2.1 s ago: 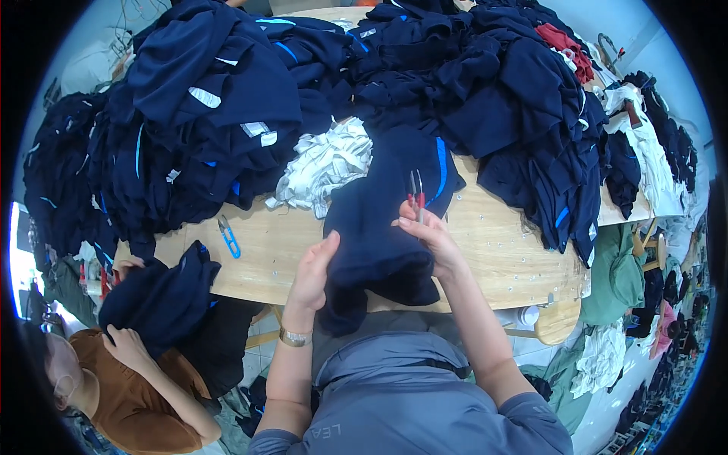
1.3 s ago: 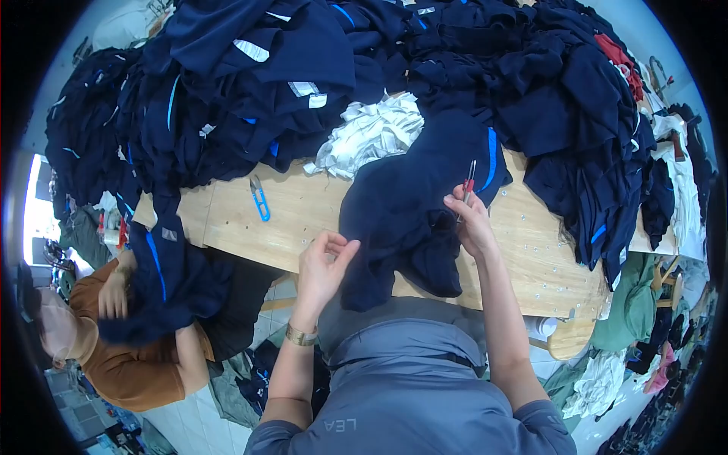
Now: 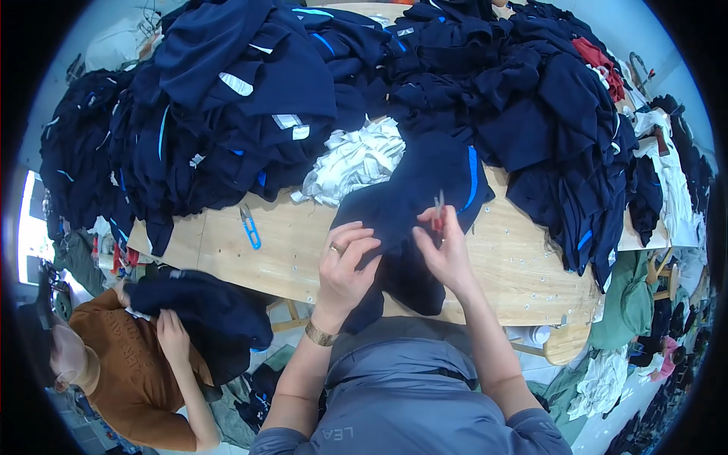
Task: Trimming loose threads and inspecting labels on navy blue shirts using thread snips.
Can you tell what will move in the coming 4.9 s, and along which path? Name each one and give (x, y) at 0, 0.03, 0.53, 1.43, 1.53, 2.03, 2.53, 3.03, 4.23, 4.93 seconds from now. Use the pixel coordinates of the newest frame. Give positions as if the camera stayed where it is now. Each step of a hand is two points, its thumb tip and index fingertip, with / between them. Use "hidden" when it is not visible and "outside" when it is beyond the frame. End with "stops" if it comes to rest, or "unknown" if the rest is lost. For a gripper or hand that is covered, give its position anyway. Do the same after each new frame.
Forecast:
red thread snips: (439, 215) (445, 216) (442, 230) (403, 262) (402, 261) (408, 257) (405, 261) (404, 263) (407, 259) (408, 258)
left hand: (376, 255)/(374, 241) (375, 254)/(375, 242) (385, 254)/(370, 245) (381, 258)/(367, 248) (382, 259)/(368, 248) (378, 258)/(372, 251) (370, 255)/(371, 254) (371, 256)/(373, 255) (374, 264)/(383, 261) (371, 264)/(386, 265)
right hand: (415, 233)/(429, 223) (416, 231)/(430, 221) (399, 245)/(420, 243) (393, 274)/(414, 274) (393, 275)/(414, 273) (399, 270)/(420, 270) (399, 276)/(425, 272) (399, 276)/(426, 272) (403, 274)/(427, 267) (409, 271)/(432, 262)

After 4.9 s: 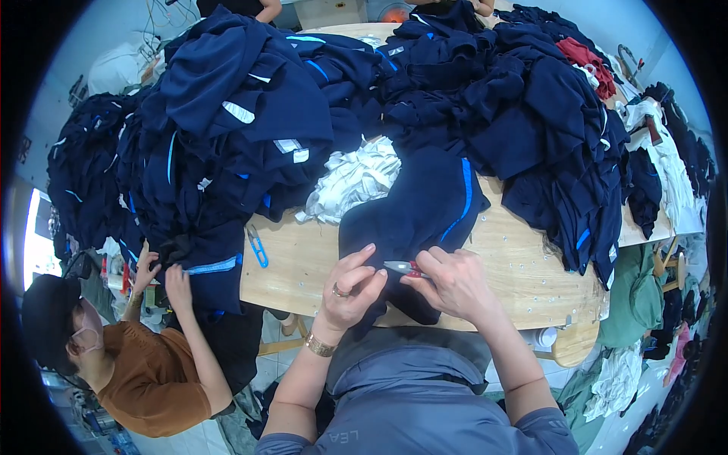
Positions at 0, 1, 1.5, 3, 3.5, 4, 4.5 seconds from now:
navy shirt with blue stripes: (411, 224) (411, 224) (411, 225) (409, 222) (408, 222) (405, 233) (395, 241)
red thread snips: (406, 268) (410, 259) (413, 260) (395, 262) (395, 262) (421, 231) (422, 274)
left hand: (372, 276)/(385, 275) (368, 276)/(376, 275) (375, 280)/(383, 281) (366, 264)/(360, 254) (367, 265)/(356, 251) (359, 254)/(348, 243) (333, 291)/(328, 325)
right hand: (408, 280)/(429, 271) (403, 272)/(426, 268) (409, 273)/(433, 265) (389, 276)/(418, 275) (387, 278)/(414, 276) (413, 247)/(423, 252) (406, 303)/(430, 283)

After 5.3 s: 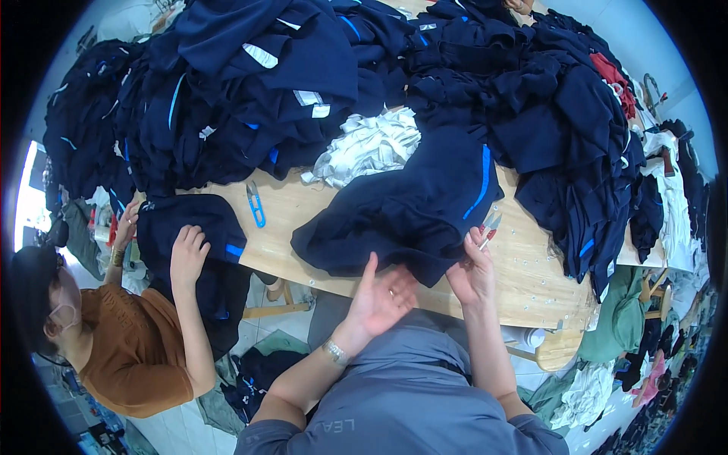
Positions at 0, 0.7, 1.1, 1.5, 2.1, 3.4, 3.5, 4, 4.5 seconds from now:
navy shirt with blue stripes: (404, 208) (407, 204) (408, 205) (405, 205) (406, 205) (399, 214) (401, 211) (413, 222) (417, 215)
red thread snips: (487, 235) (475, 232) (457, 220) (454, 233) (416, 249) (475, 264) (475, 264) (487, 270) (491, 267)
left hand: (370, 255)/(398, 267) (356, 234)/(383, 224) (371, 238)/(392, 233) (371, 230)/(388, 235) (369, 233)/(390, 235) (391, 277)/(373, 265) (392, 275)/(374, 265) (403, 286)/(391, 279) (411, 287)/(397, 282)
right hand: (469, 237)/(477, 233) (423, 243)/(450, 243) (408, 243)/(433, 241) (434, 253)/(440, 253) (407, 261)/(432, 258) (469, 268)/(484, 263) (468, 269)/(482, 265) (479, 273)/(490, 268) (484, 264)/(496, 251)

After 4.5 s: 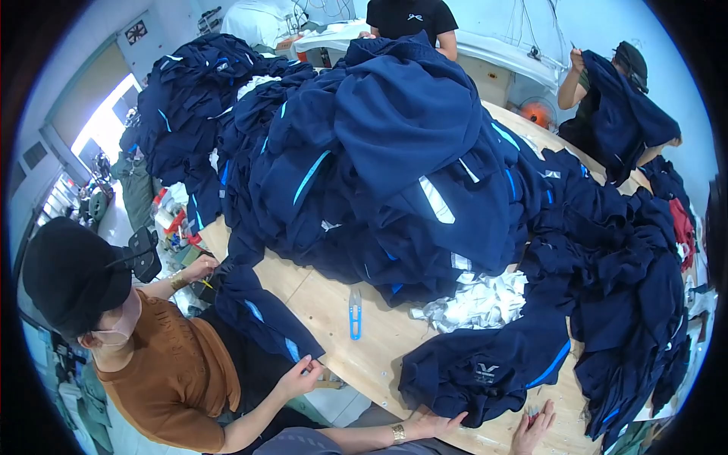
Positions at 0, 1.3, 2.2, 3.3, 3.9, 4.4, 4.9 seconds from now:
navy shirt with blue stripes: (489, 359) (489, 353) (479, 361) (482, 367) (485, 379) (493, 375) (497, 377)
red thread snips: (531, 419) (515, 414) (535, 391) (530, 399) (544, 413) (534, 408) (532, 406)
left hand: (459, 419)/(448, 411) (464, 395)/(451, 389) (413, 407)/(410, 401) (404, 363)/(405, 358) (394, 373)/(417, 370) (457, 395)/(459, 377) (466, 379)/(468, 360)
right hand: (527, 415)/(541, 406) (516, 418)/(519, 418) (521, 395)/(523, 387) (513, 395)/(521, 408) (533, 405)/(537, 407) (519, 402)/(521, 416) (517, 402)/(517, 413)

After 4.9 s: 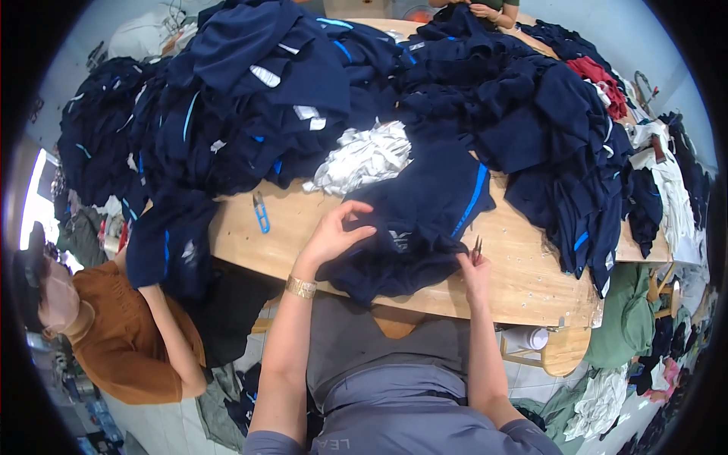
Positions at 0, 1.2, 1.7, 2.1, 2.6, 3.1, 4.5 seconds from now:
navy shirt with blue stripes: (412, 225) (400, 234) (388, 250) (371, 247) (369, 260) stops
red thread snips: (475, 253) (479, 284) (476, 195) (395, 332) (415, 263) (464, 277) (436, 230)
left hand: (371, 230)/(367, 212) (338, 294)/(345, 295) (325, 297)/(315, 286) (326, 249)/(357, 248) (352, 250)/(355, 245) (347, 271)/(363, 274) (352, 288)/(333, 276)
right hand: (457, 253)/(463, 264) (461, 277)/(457, 281) (469, 198)/(473, 205) (384, 305)/(397, 310) (388, 267)/(402, 268) (435, 272)/(448, 283) (408, 238)/(425, 246)

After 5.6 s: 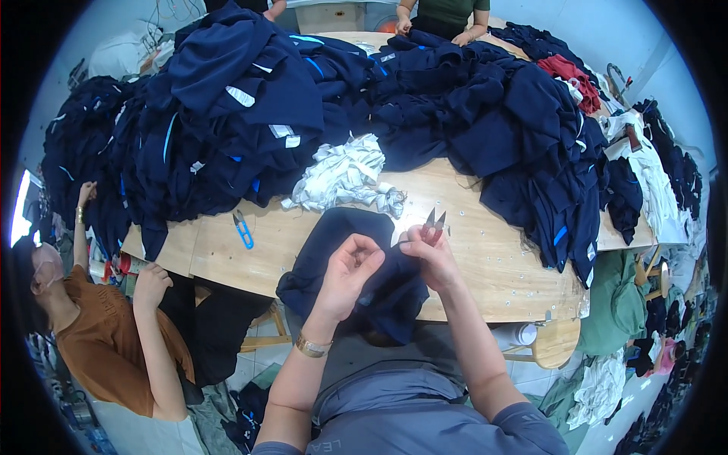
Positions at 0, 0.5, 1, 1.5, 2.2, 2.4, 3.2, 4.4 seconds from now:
navy shirt with blue stripes: (353, 273) (351, 274) (389, 235) (386, 257) (392, 238) stops
red thread snips: (432, 229) hidden hidden hidden (428, 283) (410, 297) (403, 287) (421, 269)
left hand: (382, 255)/(379, 251) (312, 213)/(321, 199) (269, 242)/(285, 210) (371, 302)/(392, 297) (370, 282)/(365, 277) (370, 276)/(368, 266) (376, 279)/(373, 268) (378, 280)/(372, 269)
right hand: (401, 248)/(424, 251) (382, 279)/(406, 283) (486, 207)/(484, 195) (387, 225)/(399, 226) (404, 285)/(425, 295) (392, 304)/(409, 299) (390, 296)/(409, 290) (412, 278)/(420, 287)

